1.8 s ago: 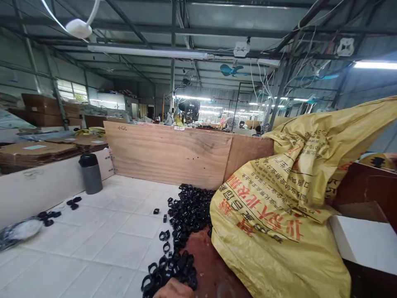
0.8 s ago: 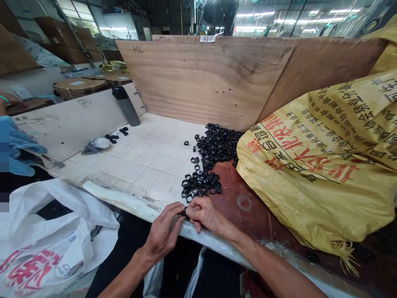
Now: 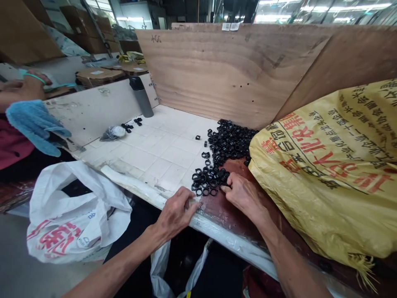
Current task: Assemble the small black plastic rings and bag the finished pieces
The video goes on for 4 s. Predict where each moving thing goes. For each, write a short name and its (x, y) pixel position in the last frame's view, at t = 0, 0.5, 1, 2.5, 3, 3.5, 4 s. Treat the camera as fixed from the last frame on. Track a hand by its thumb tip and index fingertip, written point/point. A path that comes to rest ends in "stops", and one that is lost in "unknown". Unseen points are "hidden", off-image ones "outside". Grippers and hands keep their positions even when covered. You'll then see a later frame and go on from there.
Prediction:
small black plastic insert: hidden (221, 186) (202, 192) (201, 191) hidden hidden hidden
left hand: (197, 205)/(197, 201) (201, 196)/(202, 191) (200, 198)/(199, 187) (200, 196)/(202, 188) (201, 197)/(204, 189) (198, 194)/(200, 186) (197, 194)/(200, 186)
right hand: (224, 187)/(227, 187) (221, 189)/(221, 186) (206, 195)/(202, 192) (205, 192)/(201, 191) (206, 190)/(204, 183) (206, 191)/(209, 204) (203, 194)/(203, 193)

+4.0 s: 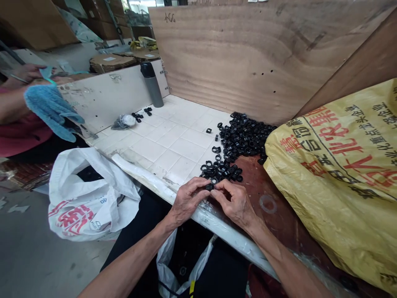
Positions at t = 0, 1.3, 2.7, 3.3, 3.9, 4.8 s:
left hand: (208, 191)/(211, 182) (219, 200)/(222, 195) (216, 195)/(215, 187) stops
right hand: (214, 191)/(214, 191) (245, 182)/(246, 175) (222, 191)/(218, 185) (221, 188)/(218, 181) (221, 187)/(221, 196) (218, 186)/(222, 195)

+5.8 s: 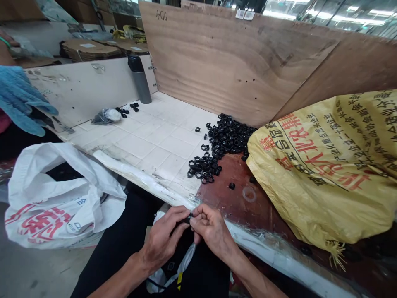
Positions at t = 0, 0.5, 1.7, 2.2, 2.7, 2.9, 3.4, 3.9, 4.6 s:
right hand: (192, 220)/(193, 220) (217, 207)/(219, 208) unknown

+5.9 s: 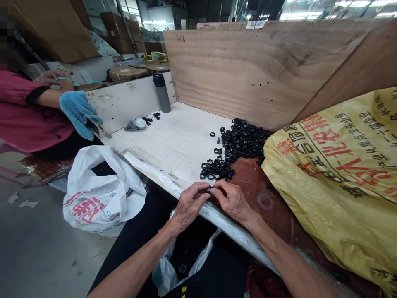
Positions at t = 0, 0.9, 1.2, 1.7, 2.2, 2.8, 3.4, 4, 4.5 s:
small black plastic insert: hidden hidden hidden hidden hidden (225, 178) (216, 186) (217, 183) hidden
left hand: (208, 194)/(210, 187) (207, 198)/(206, 191) (203, 201)/(205, 193) (208, 183)/(211, 177) (212, 195)/(215, 196) (213, 191)/(213, 184) (213, 192)/(213, 183) (213, 190)/(211, 191) (214, 191)/(212, 183)
right hand: (214, 190)/(214, 192) (211, 194)/(211, 195) (208, 197)/(208, 196) (226, 187)/(225, 187) (237, 180)/(234, 170) (226, 184)/(226, 179) (219, 188)/(214, 184) (218, 188)/(218, 183) (218, 187)/(217, 183)

